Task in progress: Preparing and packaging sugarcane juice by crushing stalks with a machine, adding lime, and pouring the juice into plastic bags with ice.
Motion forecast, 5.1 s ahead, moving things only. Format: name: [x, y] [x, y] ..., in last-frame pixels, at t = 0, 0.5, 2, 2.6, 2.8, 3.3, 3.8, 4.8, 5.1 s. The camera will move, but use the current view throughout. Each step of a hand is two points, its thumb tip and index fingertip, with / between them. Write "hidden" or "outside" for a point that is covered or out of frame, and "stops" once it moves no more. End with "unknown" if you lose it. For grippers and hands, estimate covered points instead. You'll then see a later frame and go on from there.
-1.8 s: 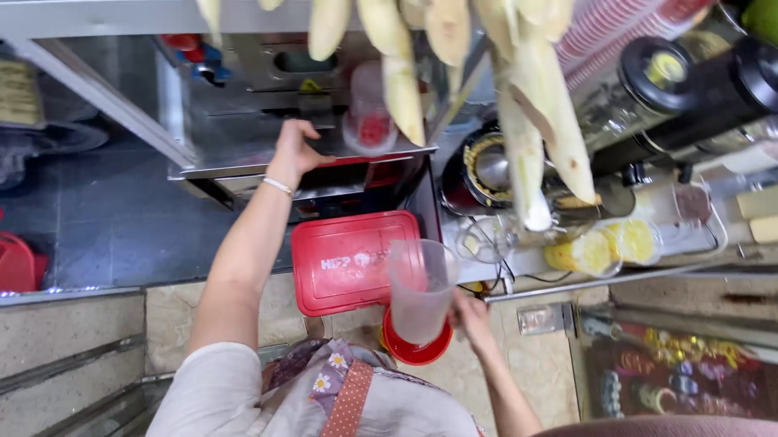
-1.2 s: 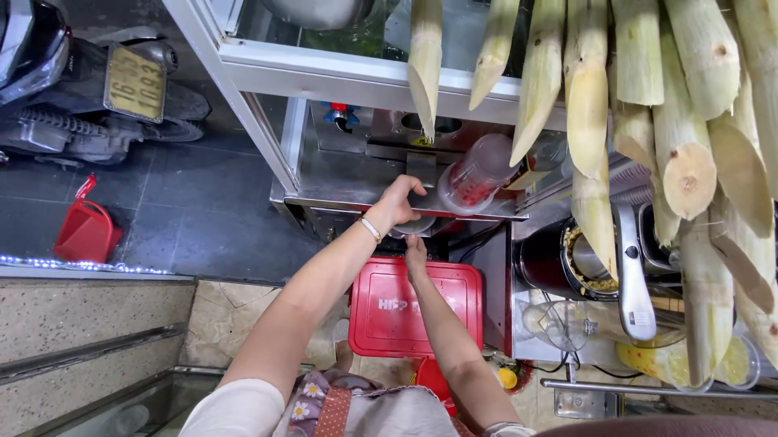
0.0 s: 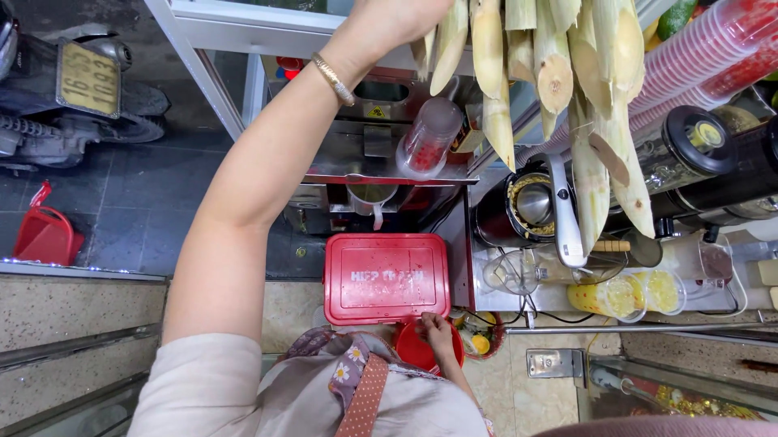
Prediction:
clear plastic cup lid: hidden hidden hidden [481, 227] [517, 265] [420, 279] [394, 253] [590, 304] [603, 324]
clear plastic cup lid: hidden hidden hidden [481, 227] [517, 265] [420, 279] [394, 253] [590, 304] [603, 324]
right hand: [425, 312]/[421, 313] [417, 296]/[412, 295] [467, 83]/[476, 62] [500, 262]/[490, 240] [541, 285]/[521, 266] [494, 156]/[504, 132] [466, 119]/[477, 101] [665, 326]/[580, 275] [657, 361]/[604, 287]

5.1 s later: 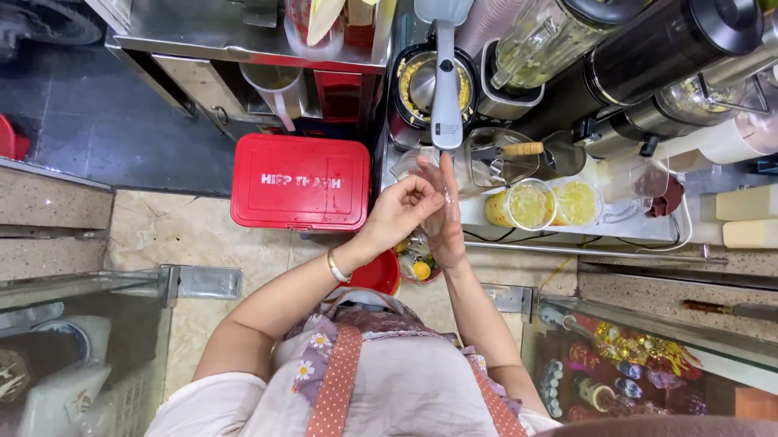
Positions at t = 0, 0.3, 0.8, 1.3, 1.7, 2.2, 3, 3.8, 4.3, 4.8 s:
clear plastic cup lid: [435, 194] [437, 200] [438, 201] [442, 200] [438, 207] [440, 191] [441, 193] [415, 185] [432, 188] [440, 185]
clear plastic cup lid: [435, 194] [437, 200] [438, 201] [442, 200] [438, 207] [440, 191] [438, 193] [412, 185] [430, 188] [437, 185]
left hand: [439, 198]/[433, 199] [437, 204]/[436, 205] [440, 206]/[437, 207] [443, 206]/[441, 206] [436, 207]/[433, 206] [447, 196]/[437, 173] [439, 202]/[446, 178] [411, 192]/[429, 184] [422, 191]/[440, 182] [434, 192]/[451, 183]
right hand: [462, 223]/[443, 152] [450, 246]/[453, 162] [456, 244]/[456, 163] [461, 240]/[458, 165] [434, 228]/[436, 168] [462, 212]/[463, 185] [434, 201]/[453, 172] [407, 223]/[408, 206] [418, 223]/[420, 210] [428, 219]/[429, 208]

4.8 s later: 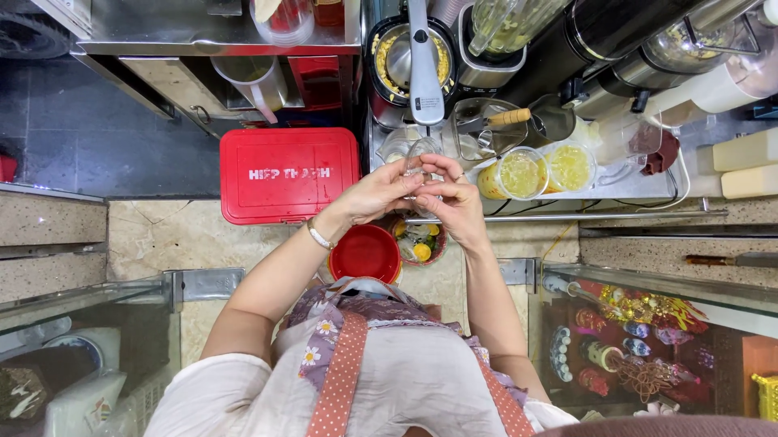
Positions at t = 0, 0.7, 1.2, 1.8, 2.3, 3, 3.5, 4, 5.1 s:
clear plastic cup lid: [424, 168] [422, 165] [422, 163] [428, 161] [557, 187] [605, 140] [599, 97] [601, 106] [600, 149]
clear plastic cup lid: [422, 168] [420, 165] [419, 164] [425, 161] [430, 191] [515, 207] [506, 209] [505, 211] [491, 223]
left hand: [419, 175]/[436, 164] [419, 174]/[433, 161] [420, 173]/[435, 156] [425, 183]/[433, 154] [415, 181]/[420, 154] [500, 203]/[510, 191] [497, 210]/[506, 198] [498, 195]/[518, 173] [486, 204]/[503, 182]
right hand: [417, 203]/[416, 192] [415, 199]/[415, 191] [415, 197]/[415, 190] [419, 192]/[418, 185] [575, 199]/[565, 199] [608, 150]/[630, 143] [585, 119]/[610, 76] [616, 107]/[614, 90] [575, 171]/[584, 157]

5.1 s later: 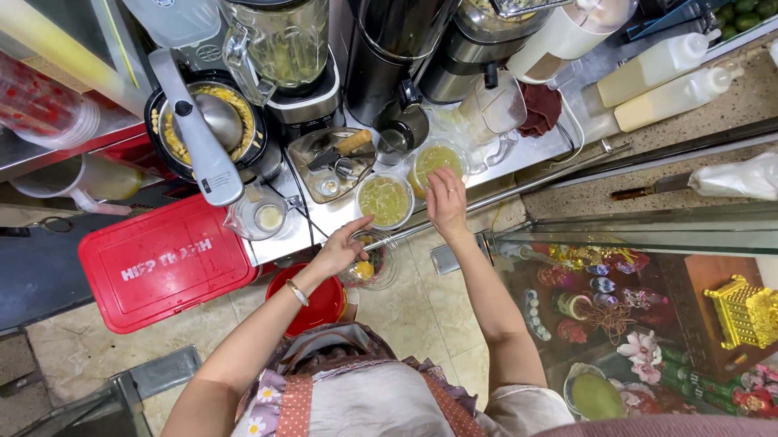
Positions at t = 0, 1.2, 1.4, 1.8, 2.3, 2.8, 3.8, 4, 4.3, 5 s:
translucent plastic pitcher: [83, 181] [83, 181] [83, 181] [83, 181] [83, 181] [83, 181] [106, 188] [90, 189] [77, 193] [262, 279]
clear plastic cup lid: [439, 166] [434, 167] [410, 159] stops
clear plastic cup lid: [372, 263] [354, 284] [355, 275] [280, 298] [152, 257] [90, 244] outside outside outside outside
left hand: [360, 247]/[371, 218] [339, 273]/[344, 248] [340, 276]/[345, 257] [258, 289]/[255, 270] outside outside outside outside outside outside
right hand: [430, 190]/[431, 176] [410, 178]/[427, 145] [417, 176]/[437, 146] [288, 290]/[281, 264] [153, 230]/[152, 235] [91, 215]/[86, 215] [104, 203]/[110, 206] [93, 200]/[98, 207] [85, 209]/[87, 216] [306, 286]/[307, 302]

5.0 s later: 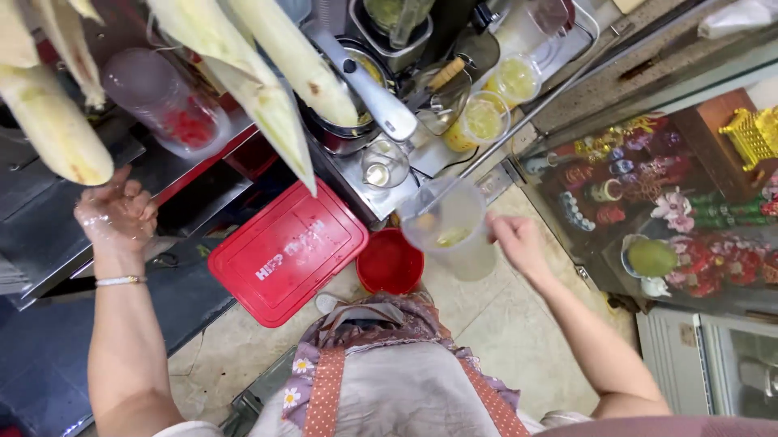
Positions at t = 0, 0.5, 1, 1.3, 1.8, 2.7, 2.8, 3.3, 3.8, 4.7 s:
translucent plastic pitcher: [450, 227] [554, 144] [561, 132] [560, 132] [564, 134] [226, 198] [224, 191] [204, 203] stops
clear plastic cup lid: [112, 218] [120, 218] [121, 205] [124, 207] [132, 202] [140, 190] [151, 202] [353, 229] [495, 138] [494, 126]
left hand: [105, 185]/[122, 176] [111, 187]/[131, 175] [111, 181]/[132, 165] [112, 178]/[136, 162] [116, 171]/[140, 158] [140, 175]/[147, 169] [143, 179]/[151, 170] [339, 203]/[337, 189] [465, 168]/[451, 154] [479, 157]/[465, 124]
right hand: [491, 222]/[488, 239] [561, 117]/[578, 128] [567, 108]/[586, 120] [567, 105]/[586, 118] [587, 112]/[594, 126] [237, 186]/[243, 201] [233, 184]/[242, 192] [379, 207]/[351, 199] [481, 169]/[489, 136] [482, 160]/[475, 104]

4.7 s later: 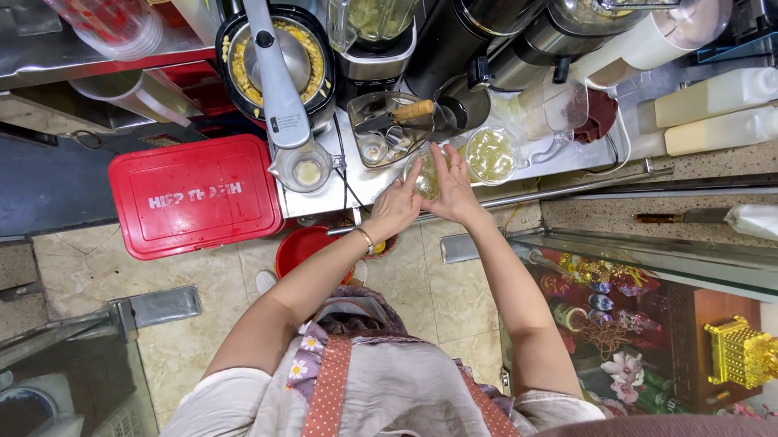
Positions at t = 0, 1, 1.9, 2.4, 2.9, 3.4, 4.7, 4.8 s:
clear plastic cup lid: [432, 174] [388, 175] stops
thin clear plastic bag: hidden hidden outside outside [61, 98] [45, 90] [444, 312] [409, 321]
thin clear plastic bag: hidden hidden hidden hidden outside outside [191, 216] [283, 211]
left hand: [416, 197]/[417, 157] [30, 153]/outside outside outside outside outside [230, 258]/[221, 232] [299, 269]/[294, 251]
right hand: [417, 201]/[436, 143] outside outside outside [57, 50]/[77, 9] [59, 22]/[59, 7] [455, 307]/[453, 293] [420, 293]/[422, 279]

